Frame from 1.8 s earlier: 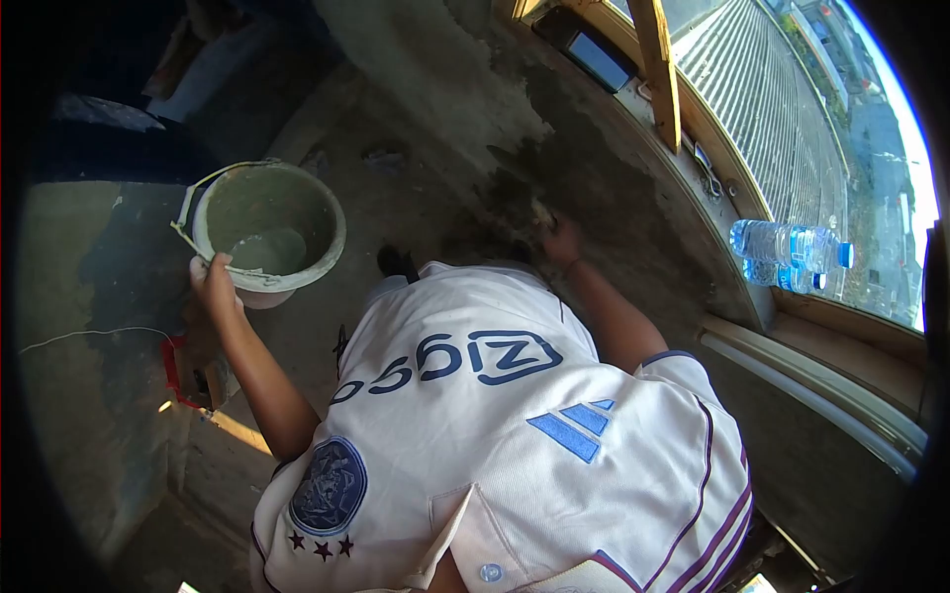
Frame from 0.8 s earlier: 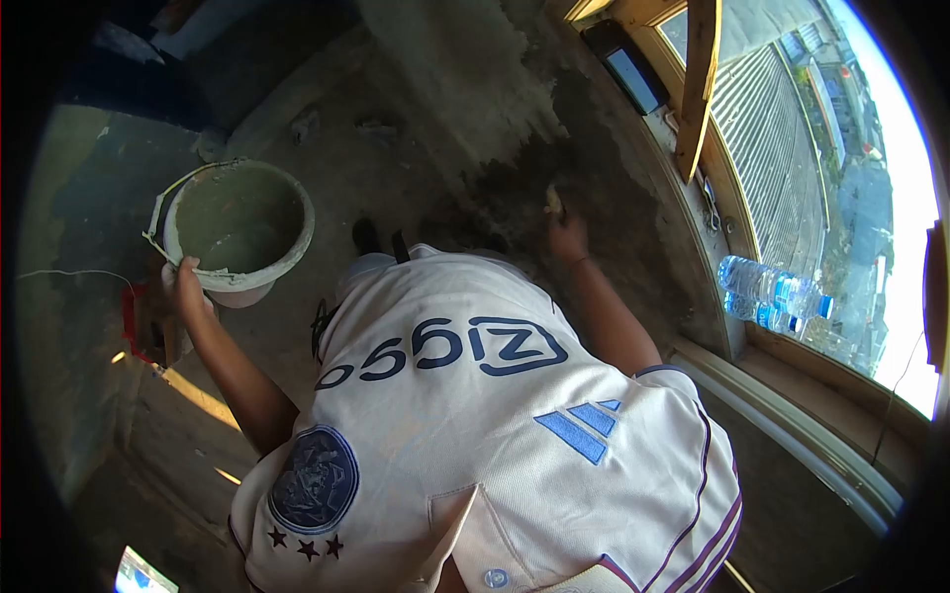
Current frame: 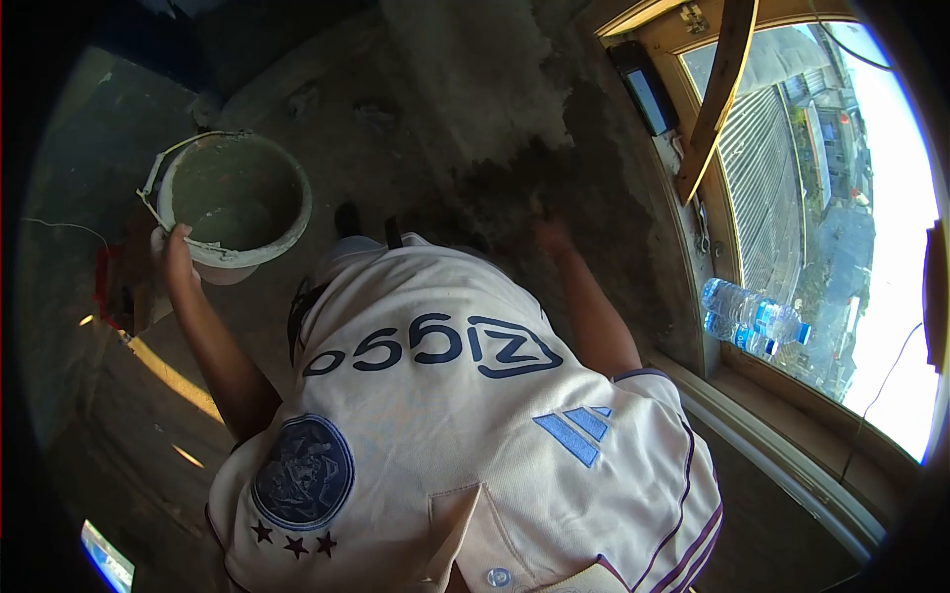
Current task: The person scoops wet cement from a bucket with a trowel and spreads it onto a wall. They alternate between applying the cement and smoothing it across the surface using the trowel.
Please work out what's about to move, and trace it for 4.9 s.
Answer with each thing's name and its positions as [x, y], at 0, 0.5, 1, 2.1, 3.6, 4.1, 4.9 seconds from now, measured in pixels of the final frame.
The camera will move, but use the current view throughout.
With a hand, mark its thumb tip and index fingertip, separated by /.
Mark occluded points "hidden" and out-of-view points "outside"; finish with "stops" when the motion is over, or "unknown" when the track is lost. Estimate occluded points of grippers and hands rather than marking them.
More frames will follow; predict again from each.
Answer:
white cement bucket: [235, 203] [235, 202] [237, 199] [347, 112] [335, 123] [328, 130] [333, 120]
cement trowel: [536, 190] [546, 178] [565, 178] [396, 108] [399, 54] [392, 100] [354, 67]
left hand: [184, 226]/[177, 218] [187, 227]/[180, 220] [189, 225]/[181, 215] [272, 89]/[276, 68] [259, 76]/[269, 48] [256, 70]/[269, 41] [248, 65]/[262, 33]
right hand: [531, 214]/[538, 208] [539, 206]/[547, 201] [555, 207]/[560, 207] [442, 137]/[451, 140] [475, 107]/[471, 80] [458, 142]/[452, 123] [430, 116]/[441, 77]

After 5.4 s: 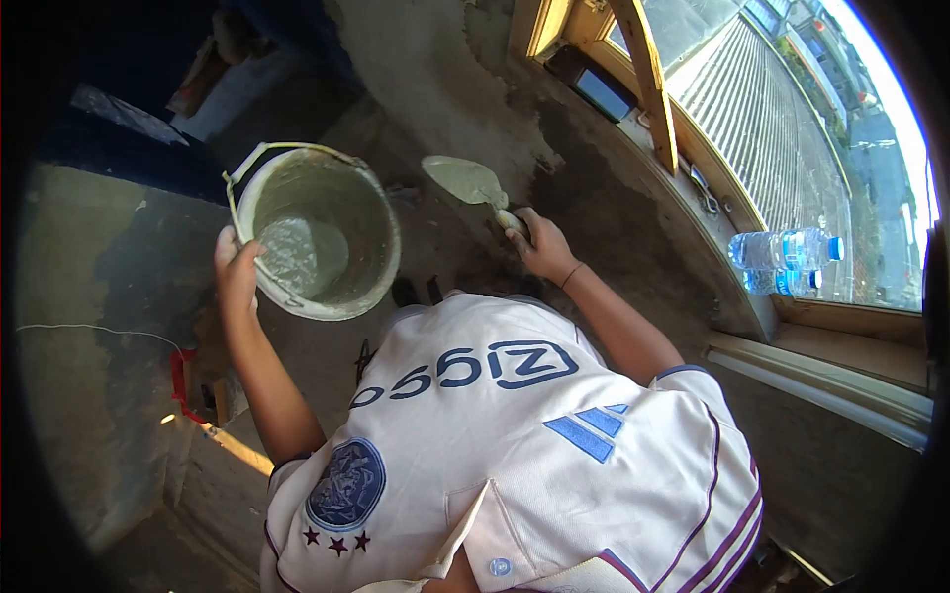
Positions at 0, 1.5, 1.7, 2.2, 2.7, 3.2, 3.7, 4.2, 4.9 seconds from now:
white cement bucket: [318, 233] [295, 269] [296, 269] stops
cement trowel: [478, 190] [563, 191] [562, 187] [567, 192] [566, 188] [565, 199] stops
left hand: [257, 245]/[254, 227] [253, 293]/[245, 284] [253, 294]/[246, 287] stops
right hand: [511, 234]/[517, 219] [567, 217]/[573, 230] [570, 222]/[574, 221] [573, 226]/[581, 224] [570, 221]/[575, 224] [567, 227]/[571, 234] [575, 231]/[579, 231] [572, 235]/[573, 241] [571, 238]/[577, 236]

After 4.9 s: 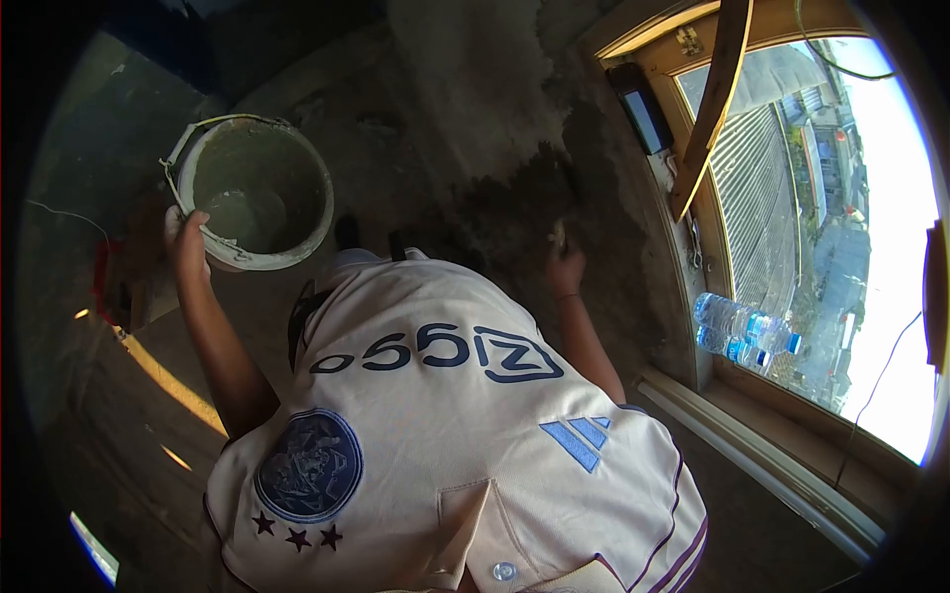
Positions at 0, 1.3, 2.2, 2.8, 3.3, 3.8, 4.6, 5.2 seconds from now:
white cement bucket: [255, 194] [258, 192] [261, 188] [290, 157] [323, 166] [331, 172] [314, 156] [279, 173]
cement trowel: [561, 202] [553, 191] [549, 188] [354, 177] [349, 139] [344, 121] [486, 161] [557, 197]
left hand: [201, 214]/[195, 201] [203, 212]/[198, 199] [210, 207]/[200, 186] [227, 154]/[223, 139] [261, 153]/[256, 132] [264, 153]/[262, 128] [236, 164]/[232, 139] [219, 184]/[211, 168]
right hand: [550, 237]/[555, 235] [541, 221]/[546, 225] [544, 213]/[545, 214] [405, 200]/[410, 195] [404, 183]/[405, 178] [393, 164]/[407, 140] [500, 223]/[513, 206] [549, 230]/[557, 229]

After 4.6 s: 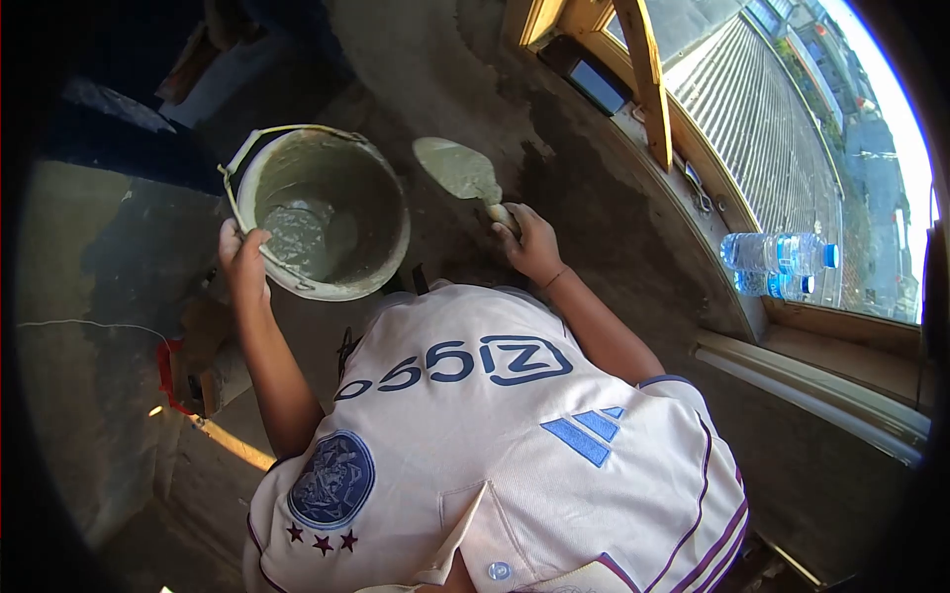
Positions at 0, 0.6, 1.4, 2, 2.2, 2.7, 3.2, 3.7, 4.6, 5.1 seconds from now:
white cement bucket: [324, 213] [305, 237] stops
cement trowel: [469, 178] [556, 192] [567, 184] [561, 191] [568, 195] [567, 194] [570, 194] [577, 199] [564, 186] [549, 180]
left hand: [263, 233]/[255, 215] [256, 255]/[247, 244] [258, 264]/[250, 252] stops
right hand: [499, 228]/[506, 209] [558, 224]/[567, 222] [567, 219]/[570, 221] [564, 222]/[570, 227] [566, 229]/[573, 237] [567, 226]/[574, 225] [569, 226]/[574, 227] [572, 231]/[577, 238] [564, 215]/[573, 218] [546, 213]/[555, 214]

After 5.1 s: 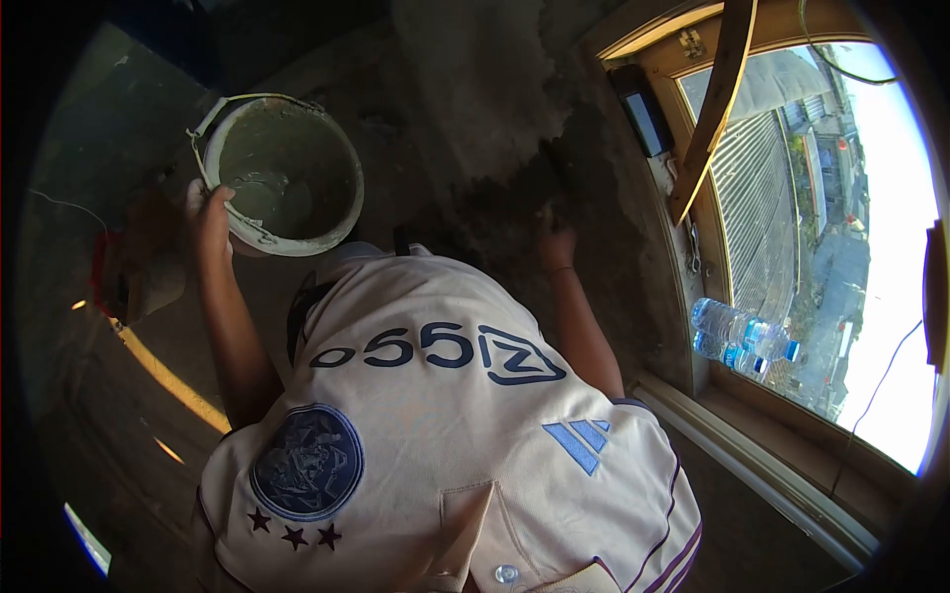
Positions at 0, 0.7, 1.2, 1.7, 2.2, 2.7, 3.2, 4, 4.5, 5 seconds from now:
white cement bucket: [283, 176] [280, 176] [284, 175] [287, 176] [288, 173] [290, 172] [305, 163] [359, 177] [370, 168] [341, 163]
cement trowel: [551, 184] [565, 186] [563, 186] [571, 206] [572, 225] [571, 237] [395, 164] [374, 130] [367, 127] [487, 172]
left hand: [226, 191]/[220, 177] [226, 192]/[221, 179] [227, 191]/[222, 176] [229, 190]/[223, 177] [229, 190]/[224, 178] [235, 187]/[229, 173] [240, 162]/[233, 146] [275, 157]/[269, 131] [289, 146]/[285, 119] [261, 165]/[257, 139]
right hand: [537, 215]/[544, 218] [549, 211]/[552, 216] [552, 212]/[554, 216] [559, 231]/[561, 237] [557, 249]/[551, 256] [562, 260]/[549, 270] [458, 224]/[461, 211] [422, 186]/[428, 176] [430, 188]/[442, 158] [502, 240]/[514, 221]

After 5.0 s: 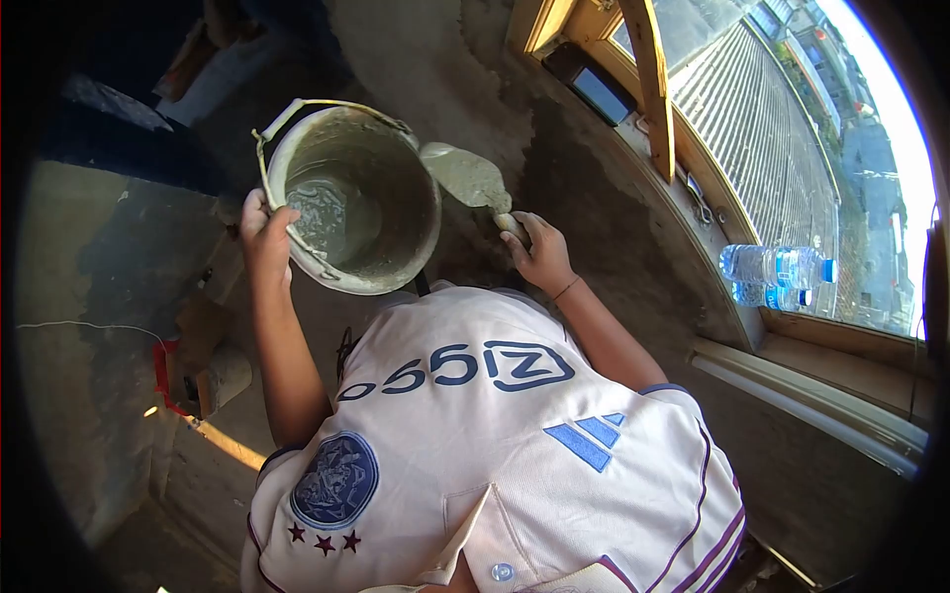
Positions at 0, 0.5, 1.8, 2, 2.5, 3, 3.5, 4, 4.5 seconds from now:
white cement bucket: [353, 200] [337, 211] [334, 219] stops
cement trowel: [477, 184] [563, 208] [567, 207] [575, 192] [547, 185] [549, 179] [561, 174] [552, 173] [563, 195]
left hand: [292, 211]/[286, 193] [284, 225]/[278, 208] [285, 234]/[277, 219] stops
right hand: [506, 237]/[513, 220] [566, 247]/[574, 241] [568, 240]/[574, 236] [575, 233]/[580, 229] [544, 213]/[553, 215] [548, 207]/[555, 208] [553, 204]/[563, 213] [545, 202]/[556, 204] [559, 226]/[571, 227]

